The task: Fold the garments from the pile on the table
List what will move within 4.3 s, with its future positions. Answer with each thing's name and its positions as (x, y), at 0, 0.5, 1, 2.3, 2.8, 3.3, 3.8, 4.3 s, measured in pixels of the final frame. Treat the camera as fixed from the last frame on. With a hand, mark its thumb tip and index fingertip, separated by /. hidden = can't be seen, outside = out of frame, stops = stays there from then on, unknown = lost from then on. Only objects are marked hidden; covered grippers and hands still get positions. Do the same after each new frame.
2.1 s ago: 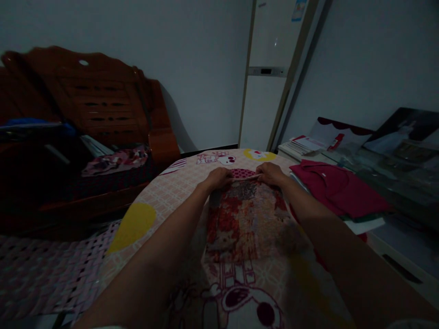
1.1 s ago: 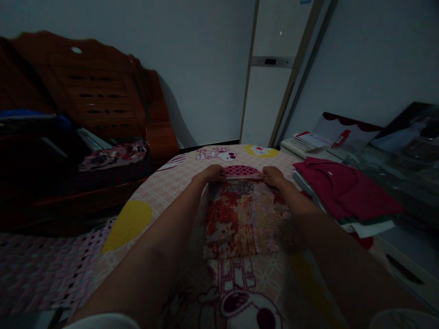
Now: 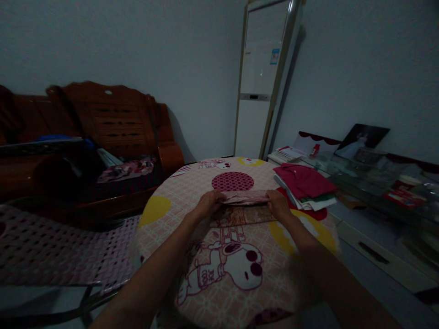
left hand: (218, 203)/(225, 201) (219, 189)/(223, 191) (213, 200)/(216, 194) (214, 203)/(215, 197) (231, 203)/(236, 198) (225, 199)/(228, 193) (215, 199)/(212, 199) (217, 201)/(213, 202)
right hand: (272, 202)/(265, 200) (281, 200)/(274, 198) (261, 205)/(258, 205) (253, 207)/(251, 210) (255, 203)/(254, 208) (258, 205)/(254, 201) (270, 201)/(271, 203) (266, 202)/(267, 202)

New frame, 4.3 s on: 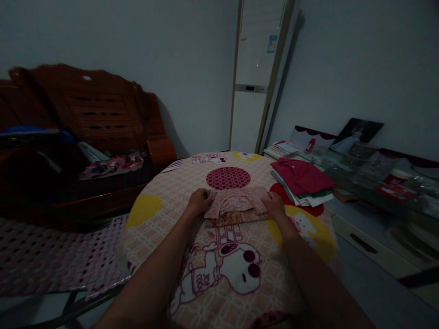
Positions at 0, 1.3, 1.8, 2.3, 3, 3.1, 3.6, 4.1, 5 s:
pink floral top: (237, 204) (306, 168) (303, 169) (289, 174) (241, 166) (234, 167) (229, 175) (229, 175) (225, 186)
magenta top: (301, 175) (301, 175) (301, 175) (301, 175) (297, 170) (293, 168) (255, 189) (204, 191) (190, 190)
left hand: (212, 198)/(208, 199) (288, 156)/(292, 146) (283, 179)/(288, 177) (282, 176)/(280, 178) (197, 146)/(202, 151) (181, 138)/(188, 144) (247, 199)/(251, 183) (157, 157)/(156, 152) (219, 188)/(219, 179)
right hand: (263, 198)/(264, 198) (318, 183)/(320, 180) (310, 184)/(308, 185) (297, 182)/(294, 184) (306, 174)/(307, 175) (296, 169)/(295, 171) (261, 175)/(261, 180) (246, 202)/(242, 195) (256, 198)/(254, 197)

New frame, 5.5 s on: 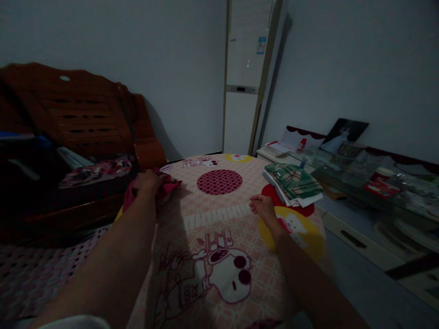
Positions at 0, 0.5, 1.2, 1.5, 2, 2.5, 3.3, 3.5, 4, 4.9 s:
pink floral top: (163, 181) (171, 183) (150, 185) (150, 185) (150, 185) (150, 185) hidden hidden hidden hidden
magenta top: (141, 193) (135, 194) (137, 214) stops
green plaid garment: (293, 181) (289, 178) (282, 178) (229, 197) (224, 190) (206, 200) (185, 195) (178, 200) (195, 195) (178, 190)
white garment: hidden hidden (305, 185) (299, 183) (292, 180) (205, 178) (140, 182) (140, 182) (140, 190) (136, 190)
left hand: (168, 175)/(155, 174) (174, 177)/(170, 176) (234, 193)/(237, 173) (224, 178)/(231, 172) (219, 170)/(224, 159) (185, 166)/(187, 166) (177, 191)/(186, 187) (188, 187)/(191, 188) (193, 184)/(191, 177) (190, 171)/(192, 166)
right hand: (254, 202)/(251, 200) (291, 188)/(289, 184) (268, 180)/(265, 179) (271, 181)/(267, 177) (281, 179)/(277, 179) (247, 195)/(245, 194) (210, 210)/(203, 201) (215, 205)/(207, 201) (231, 204)/(224, 203) (299, 189)/(299, 188)

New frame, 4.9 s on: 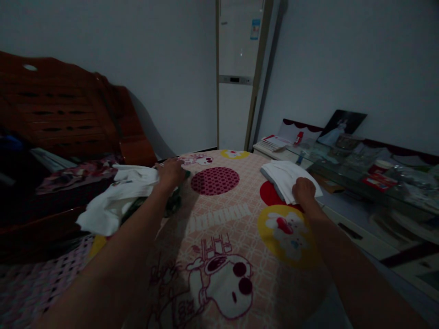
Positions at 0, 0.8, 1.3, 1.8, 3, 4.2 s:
green plaid garment: (168, 194) (182, 176) stops
white garment: (289, 178) (209, 178) (123, 177) (122, 181) hidden hidden
white garment: hidden (287, 177) (286, 180) (260, 178) (144, 194) (132, 194)
gray top with white sleeves: hidden hidden hidden hidden (288, 185) (253, 167)
right hand: (298, 185)/(298, 185) (283, 188)/(281, 183) (296, 190)/(293, 189) (269, 173)/(267, 173) (250, 204)/(251, 206) (280, 154)/(278, 151)

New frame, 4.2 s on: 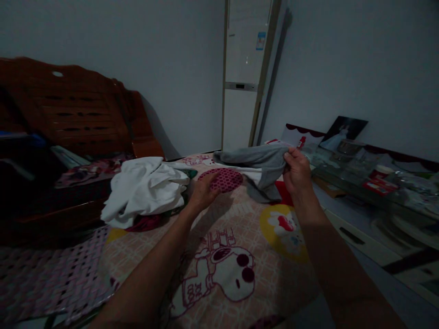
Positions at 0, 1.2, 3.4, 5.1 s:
gray top with white sleeves: (257, 166) (236, 217) (232, 214) (231, 185)
left hand: (220, 190)/(221, 174) (215, 190)/(212, 194) (209, 190)/(209, 187) (213, 192)/(208, 196)
right hand: (282, 155)/(281, 152) (256, 238)/(255, 236) (259, 240)/(254, 235) (254, 192)/(256, 192)

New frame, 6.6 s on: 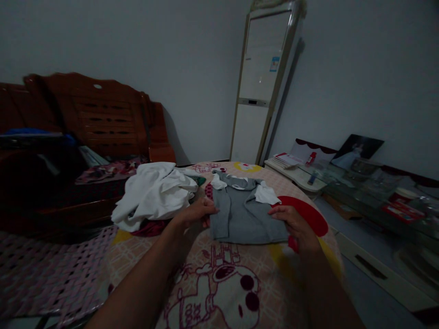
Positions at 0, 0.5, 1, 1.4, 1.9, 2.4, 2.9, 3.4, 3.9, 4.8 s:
gray top with white sleeves: (246, 210) (246, 221) (246, 229) (246, 230) (236, 229) stops
left hand: (222, 213)/(213, 219) (218, 229)/(205, 232) (235, 221)/(236, 217) (223, 221)/(223, 220) (190, 211)/(190, 213) (223, 214)/(224, 204) (217, 208)/(215, 200) (217, 209)/(219, 203) (209, 192)/(206, 183) (216, 199)/(218, 193)
right hand: (272, 218)/(270, 215) (280, 225)/(275, 225) (270, 209)/(265, 209) (260, 215)/(258, 216) (260, 215)/(258, 215) (261, 210)/(259, 211) (268, 208)/(264, 204) (274, 213)/(271, 209) (279, 211)/(275, 204) (254, 173)/(251, 167)

